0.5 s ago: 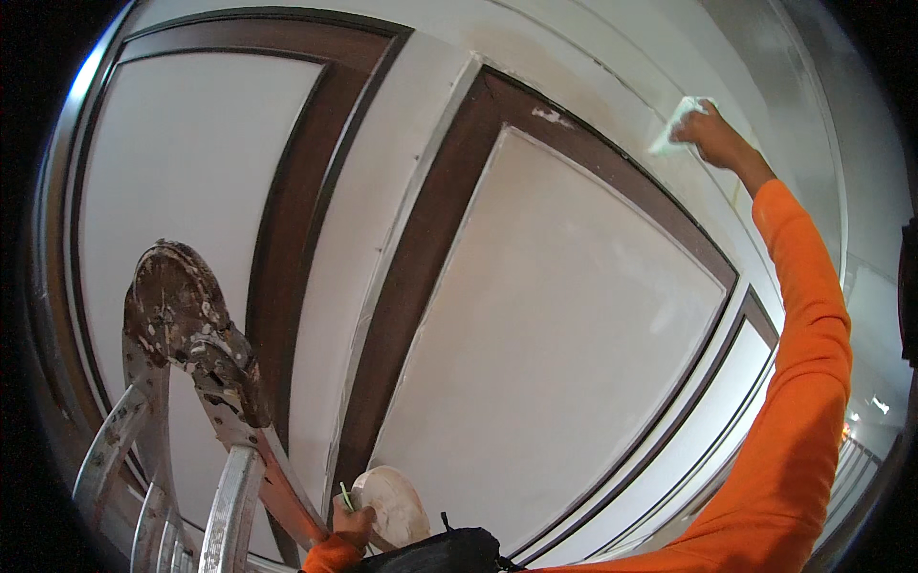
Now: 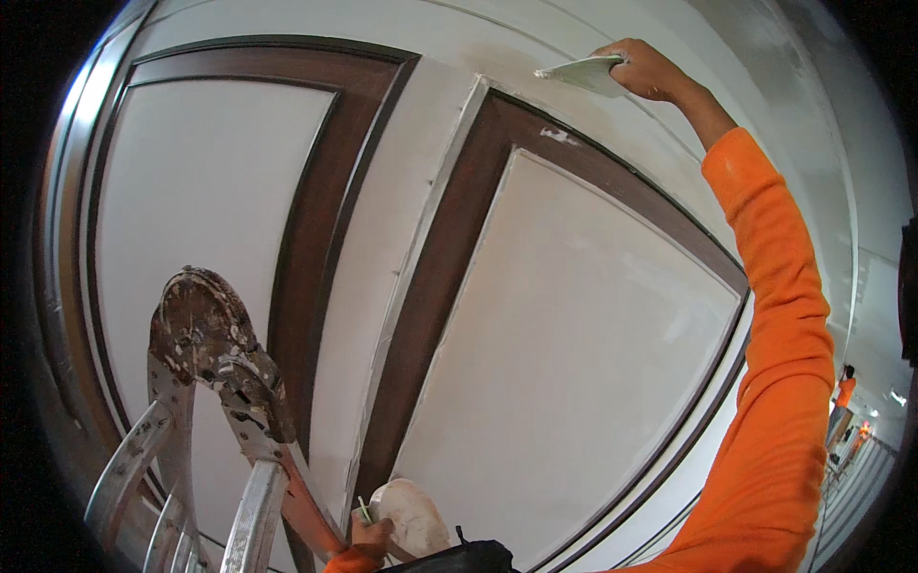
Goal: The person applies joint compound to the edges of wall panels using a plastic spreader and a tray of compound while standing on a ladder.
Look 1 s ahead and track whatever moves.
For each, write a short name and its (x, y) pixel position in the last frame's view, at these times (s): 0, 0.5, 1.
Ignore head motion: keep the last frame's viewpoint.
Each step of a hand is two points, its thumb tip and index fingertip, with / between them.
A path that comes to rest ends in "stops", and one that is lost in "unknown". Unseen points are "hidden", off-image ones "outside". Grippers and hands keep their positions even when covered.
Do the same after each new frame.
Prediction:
green and white plastic spreader: (585, 73) (577, 246) (508, 471)
right hand: (623, 76)/(593, 62) (622, 250)/(623, 249) (537, 456)/(530, 447)

